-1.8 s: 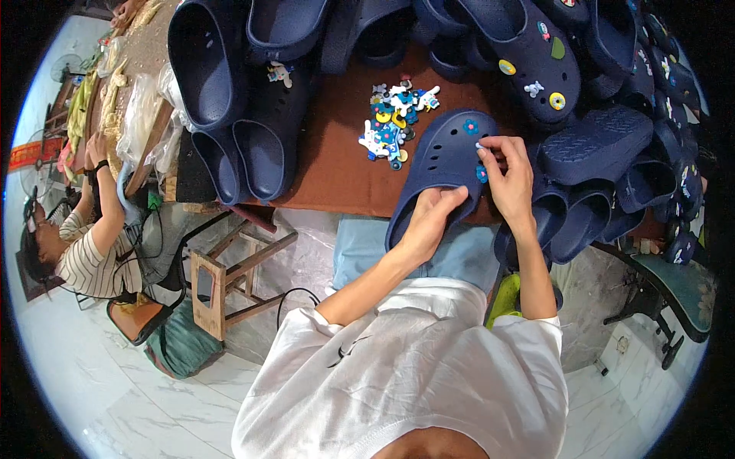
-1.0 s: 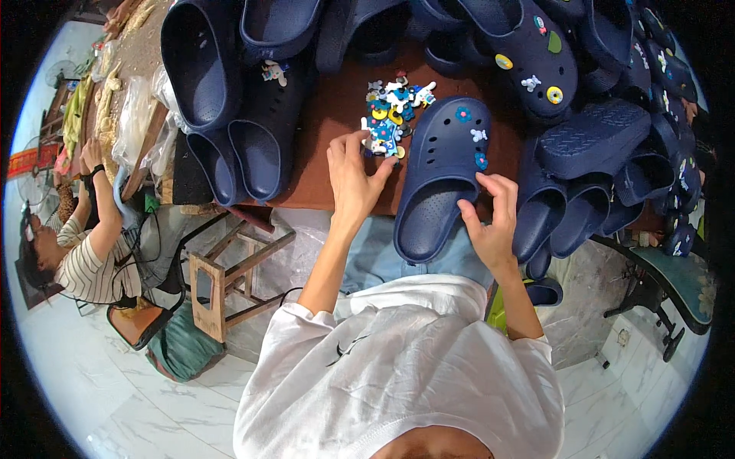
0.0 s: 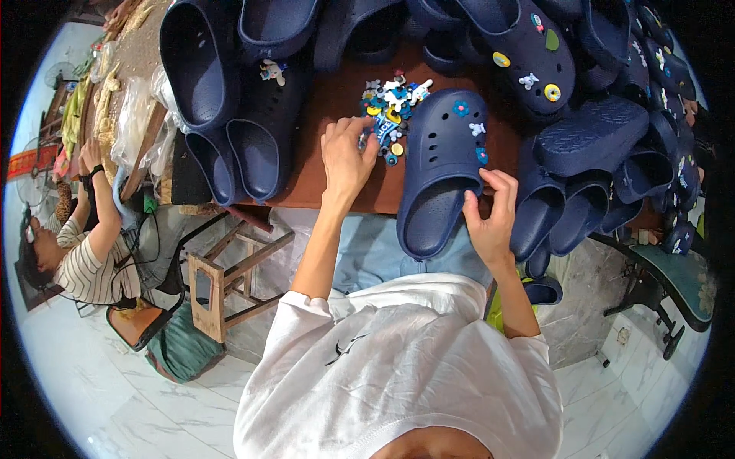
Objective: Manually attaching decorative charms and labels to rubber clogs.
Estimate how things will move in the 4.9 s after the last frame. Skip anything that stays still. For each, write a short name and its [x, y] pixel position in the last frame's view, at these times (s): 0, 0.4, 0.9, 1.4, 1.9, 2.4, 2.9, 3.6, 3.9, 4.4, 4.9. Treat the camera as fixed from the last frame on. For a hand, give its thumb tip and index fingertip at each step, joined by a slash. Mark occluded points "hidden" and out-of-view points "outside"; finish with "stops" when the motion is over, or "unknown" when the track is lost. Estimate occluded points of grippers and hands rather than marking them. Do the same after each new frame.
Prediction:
navy clog with flower charms: [442, 171] [452, 180] [444, 181] [440, 176] [441, 177] [435, 178] [433, 181] [435, 180] [434, 185] [434, 179] [434, 175]
small pale bear charm: [477, 130] [474, 136] [470, 137] [468, 137] [470, 138] [479, 150] [479, 160] [473, 161] [476, 164] [470, 141] [472, 134]
round pale yellow charm: [396, 149] [396, 149] [398, 149] [442, 189] [460, 173] [445, 185] [428, 186] [419, 183] [424, 184] [422, 165] [427, 161]
left hand: [372, 135]/[370, 121] [377, 145]/[375, 130] [396, 154]/[392, 143] [432, 197]/[432, 184] [430, 206]/[442, 199] [426, 194]/[439, 184] [416, 187]/[435, 182] [412, 176]/[424, 175] [418, 177]/[426, 174] [418, 178]/[437, 176] [369, 155]/[361, 136]
right hand: [471, 194]/[483, 172] [486, 198]/[493, 177] [472, 200]/[481, 180] [443, 198]/[452, 187] [464, 173]/[465, 167] [452, 183]/[454, 174] [432, 186]/[438, 181] [437, 252]/[430, 238] [457, 230]/[451, 222] [457, 186]/[453, 166] [466, 182]/[458, 163]

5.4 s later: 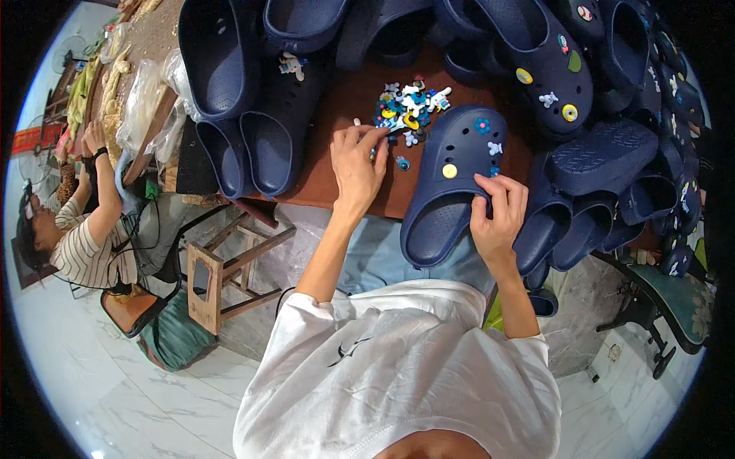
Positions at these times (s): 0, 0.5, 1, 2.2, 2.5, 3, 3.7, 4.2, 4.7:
navy clog with flower charms: [455, 184] [453, 184] [454, 184] [451, 181] [453, 182] [434, 195] [433, 194] [445, 182] [444, 184]
small pale bear charm: [495, 148] [493, 148] hidden hidden hidden hidden hidden [489, 163] [482, 152]
round pale yellow charm: [449, 171] [445, 170] [445, 167] [443, 165] [446, 168] [458, 195] [465, 195] [436, 179] [432, 175]
green and orange charm: hidden hidden [429, 132] [445, 141] [444, 143] [466, 168] [471, 167] [442, 152] [435, 152]
left hand: [386, 144]/[386, 131] [416, 144]/[412, 127] [423, 134]/[422, 128] [442, 194]/[454, 187] [435, 163]/[447, 154] [453, 196]/[457, 178] [464, 201]/[466, 190] [432, 177]/[441, 162] [427, 173]/[439, 162]
right hand: [483, 194]/[479, 177] [480, 194]/[477, 176] [479, 162]/[480, 150] [452, 143]/[458, 135] [454, 142]/[462, 134] [473, 169]/[476, 160] [476, 172]/[480, 166] [512, 152]/[514, 141] [484, 160]/[493, 137]

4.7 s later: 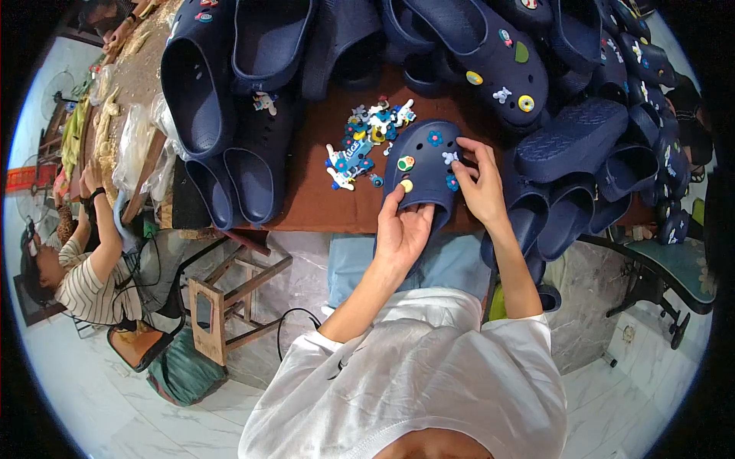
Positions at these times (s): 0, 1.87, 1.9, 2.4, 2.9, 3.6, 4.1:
navy clog with flower charms: [418, 193] [398, 77] [396, 64] outside [377, 2] [564, 22] [561, 32]
small pale bear charm: [450, 157] [412, 21] [410, 4] outside outside hidden hidden
round pale yellow charm: [405, 186] [370, 85] [369, 68] outside outside outside outside
green and orange charm: [405, 164] [356, 57] [355, 41] outside outside outside hidden
left hand: [399, 185]/[412, 174] [386, 168]/[400, 128] [389, 172]/[400, 132] [404, 184]/[404, 167] [387, 112]/[377, 97] [428, 160]/[431, 144] [450, 186]/[455, 171]
right hand: [454, 165]/[460, 141] [432, 178]/[442, 147] [434, 163]/[445, 133] [411, 65]/[415, 61] [416, 88]/[416, 81] [556, 100]/[549, 92] [537, 194]/[553, 178]

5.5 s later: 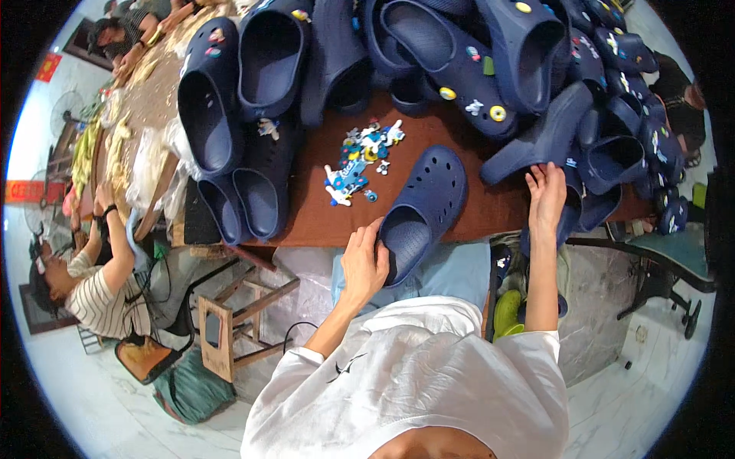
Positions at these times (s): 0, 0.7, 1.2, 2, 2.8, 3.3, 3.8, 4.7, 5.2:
navy rubber clog: [423, 213] [412, 197] [407, 193] stops
blue lettered label charm: [354, 185] [354, 185] [352, 187] [401, 180] [443, 181] stops
left hand: [380, 245]/[382, 220] [393, 234]/[384, 211] [348, 188]/[341, 179] [378, 184]/[379, 177] [436, 214]/[427, 199] [437, 196]/[431, 191] [438, 198]/[432, 187] [437, 199]/[433, 186] [432, 216]/[426, 196]
right hand: [551, 165]/[546, 165] [429, 208]/[434, 178] [436, 201]/[430, 170] [441, 200]/[439, 179] [454, 183]/[451, 176] [444, 180]/[443, 181] [442, 178]/[443, 178] [444, 193]/[444, 177] [446, 191]/[449, 178]

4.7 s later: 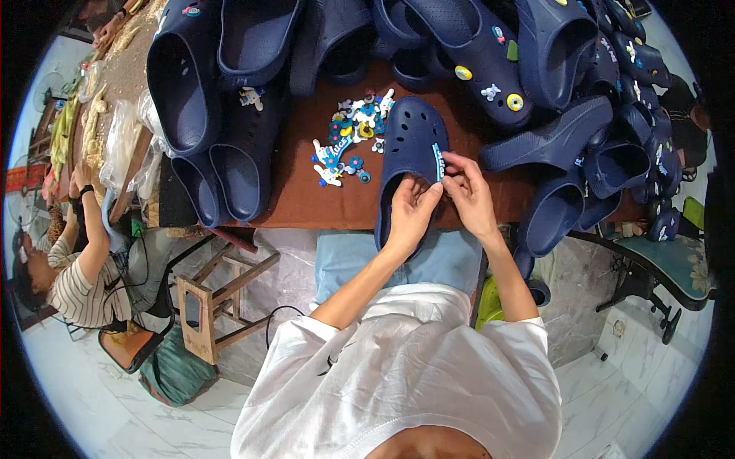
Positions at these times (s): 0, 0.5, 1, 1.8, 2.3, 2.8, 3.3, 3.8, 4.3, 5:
navy rubber clog: [412, 171] [410, 174] [406, 180] [414, 182] [410, 188] [414, 182] [413, 180] [408, 187] [406, 195] [409, 187]
blue lettered label charm: [439, 162] [442, 161] [440, 156] [443, 160] [441, 165] [439, 170] [438, 170] [438, 189] [440, 197] [440, 184]
white long-eared puppy charm: [327, 177] [327, 177] [328, 177] [325, 182] [398, 170] [429, 123] [416, 126] [417, 135] [423, 140] [421, 130]
left hand: [438, 185]/[434, 170] [431, 203]/[426, 180] [337, 189]/[323, 176] [333, 191]/[314, 175] [394, 187]/[385, 162] [427, 218]/[422, 200] [414, 157]/[417, 141] [422, 187]/[423, 172] [427, 196]/[428, 186] [423, 172]/[427, 154]
right hand: [445, 178]/[446, 160] [446, 176]/[450, 161] [432, 187]/[437, 168] [439, 196]/[440, 175] [422, 166]/[420, 149] [431, 118]/[432, 108] [420, 120]/[424, 112] [424, 130]/[418, 113] [427, 138]/[411, 125] [428, 132]/[417, 110]

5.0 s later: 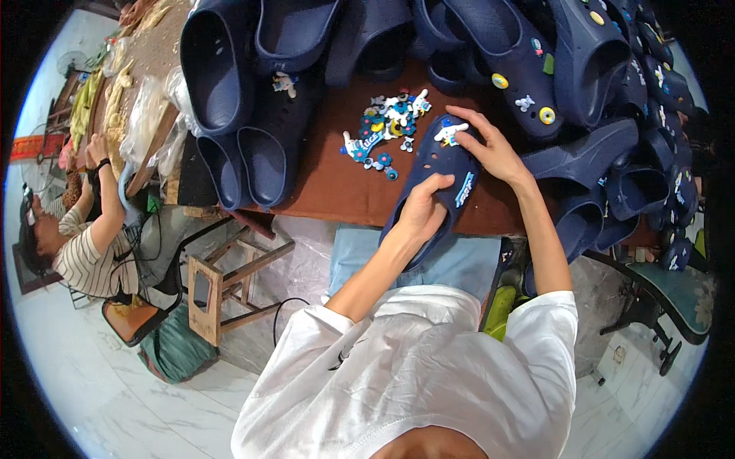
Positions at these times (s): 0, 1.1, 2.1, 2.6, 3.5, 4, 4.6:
small round blue charm: [390, 173] [390, 173] [424, 156] [426, 157] hidden hidden hidden
left hand: [449, 176]/[454, 158] [372, 172]/[371, 161] [412, 164]/[418, 154] [413, 170]/[422, 155] [409, 187]/[428, 160] [416, 177]/[427, 159] [415, 180]/[423, 157]
right hand: [457, 137]/[447, 113] [482, 187]/[481, 175] [456, 184]/[460, 166] [439, 197]/[443, 171] stops

